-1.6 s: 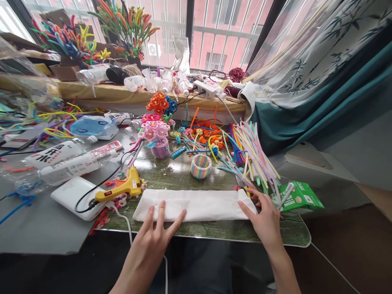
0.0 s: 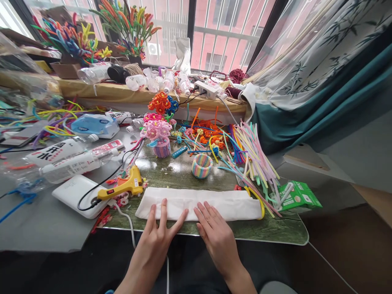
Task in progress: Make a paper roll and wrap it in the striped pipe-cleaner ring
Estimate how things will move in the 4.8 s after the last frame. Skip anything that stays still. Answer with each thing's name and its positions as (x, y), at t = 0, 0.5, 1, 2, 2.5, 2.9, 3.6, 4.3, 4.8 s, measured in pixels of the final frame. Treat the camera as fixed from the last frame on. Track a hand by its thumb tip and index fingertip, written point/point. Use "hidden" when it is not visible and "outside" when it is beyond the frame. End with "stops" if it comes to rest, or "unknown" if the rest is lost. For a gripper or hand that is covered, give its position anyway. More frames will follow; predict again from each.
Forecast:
left hand: (172, 228)/(188, 209) (177, 222)/(189, 206) (179, 223)/(192, 210) (100, 195)/(96, 175) (180, 221)/(188, 207) (176, 222)/(184, 205) (172, 223)/(182, 205) stops
right hand: (199, 224)/(194, 209) (203, 222)/(193, 213) (204, 224)/(195, 214) (203, 226)/(194, 213) (203, 226)/(194, 211) (208, 228)/(201, 210) (225, 226)/(223, 205) (229, 223)/(228, 204) (228, 224)/(228, 203)

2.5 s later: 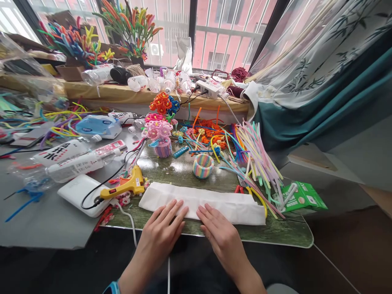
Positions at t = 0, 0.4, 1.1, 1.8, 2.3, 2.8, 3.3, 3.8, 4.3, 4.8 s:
left hand: (180, 221)/(188, 207) (176, 222)/(184, 205) (172, 223)/(183, 205) (171, 223)/(181, 204) (171, 223)/(180, 205) (170, 222)/(179, 203) stops
right hand: (204, 227)/(195, 211) (209, 228)/(201, 210) (225, 226)/(224, 206) (230, 223)/(229, 204) stops

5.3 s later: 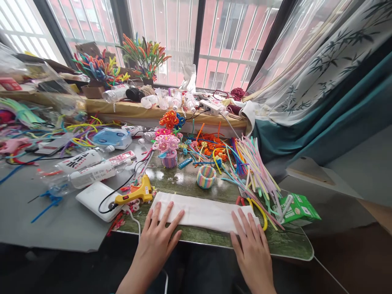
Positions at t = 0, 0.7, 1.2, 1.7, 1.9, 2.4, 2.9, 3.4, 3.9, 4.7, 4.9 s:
left hand: (176, 229)/(184, 211) (180, 224)/(188, 207) (167, 222)/(168, 201) (166, 223)/(166, 205) (168, 222)/(170, 206) (181, 224)/(188, 208) (180, 224)/(186, 208) (177, 217)/(179, 199) (172, 218)/(170, 211) (159, 212)/(155, 206) (164, 213)/(167, 198)
right hand: (231, 234)/(232, 213) (218, 230)/(218, 210) (220, 230)/(219, 209) (220, 230)/(218, 209) (219, 230)/(218, 209) (210, 225)/(211, 206) (213, 227)/(214, 208) (222, 228)/(227, 206) (236, 231)/(238, 225) (251, 225)/(252, 221) (248, 219)/(252, 208)

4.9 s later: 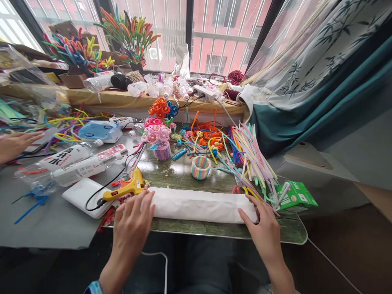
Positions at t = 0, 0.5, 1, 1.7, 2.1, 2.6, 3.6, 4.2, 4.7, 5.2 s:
white paper sheet: (200, 207) (197, 204) (201, 206) (201, 206) (201, 205) (202, 206) (198, 217) (189, 216) (185, 215) (185, 215)
yellow hot glue gun: (130, 186) (130, 186) (130, 186) (130, 185) (131, 184) (128, 173) (180, 196) (212, 197) (219, 197) (217, 198)
left hand: (154, 208)/(157, 193) (180, 224)/(188, 205) (170, 224)/(179, 204) (136, 194)/(135, 188) (127, 187)/(129, 187) (122, 180)/(121, 171) (180, 204)/(181, 196) (213, 206)/(206, 206) (222, 205)/(214, 205) (220, 207)/(212, 207)
right hand: (242, 209)/(246, 198) (210, 223)/(205, 206) (203, 228)/(201, 205) (181, 231)/(178, 208) (183, 228)/(180, 206) (212, 218)/(214, 202) (220, 236)/(208, 236) (216, 237)/(218, 216) (219, 239)/(222, 216) (220, 238)/(222, 218)

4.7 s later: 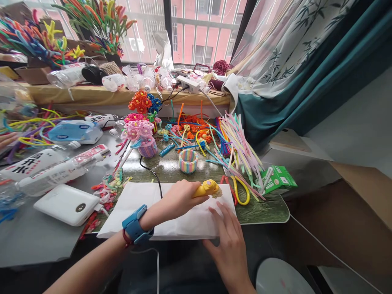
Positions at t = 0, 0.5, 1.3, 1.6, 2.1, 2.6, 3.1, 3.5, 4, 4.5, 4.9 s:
yellow hot glue gun: (205, 189) (204, 191) (186, 192) (172, 192) (150, 193) (126, 195) (107, 197) (103, 203) (99, 190) (108, 187) (108, 187)
left hand: (209, 198)/(202, 198) (207, 199)/(200, 200) (188, 200)/(185, 201) (176, 200)/(175, 199) (151, 201)/(144, 207) (128, 203)/(117, 211) (112, 206)/(101, 216) (103, 211)/(102, 207) (85, 198)/(93, 184) (118, 226)/(123, 203) (108, 229)/(126, 216)
right hand: (209, 231)/(211, 208) (210, 229)/(211, 210) (213, 230)/(210, 210) (212, 228)/(210, 211) (211, 229)/(210, 211) (213, 229)/(211, 212) (212, 231)/(211, 212) (214, 231)/(211, 213) (222, 231)/(213, 213) (236, 229)/(222, 221) (239, 219)/(232, 216)

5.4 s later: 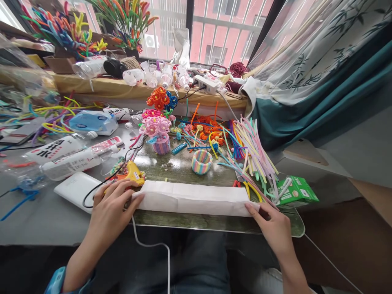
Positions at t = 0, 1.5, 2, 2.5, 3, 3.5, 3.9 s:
left hand: (141, 195)/(138, 198) (183, 215)/(190, 195) (169, 209)/(170, 187) (165, 209)/(167, 188) (161, 212)/(164, 191) (184, 213)/(189, 193) (182, 214)/(188, 194)
right hand: (247, 206)/(253, 216) (192, 220)/(193, 197) unknown

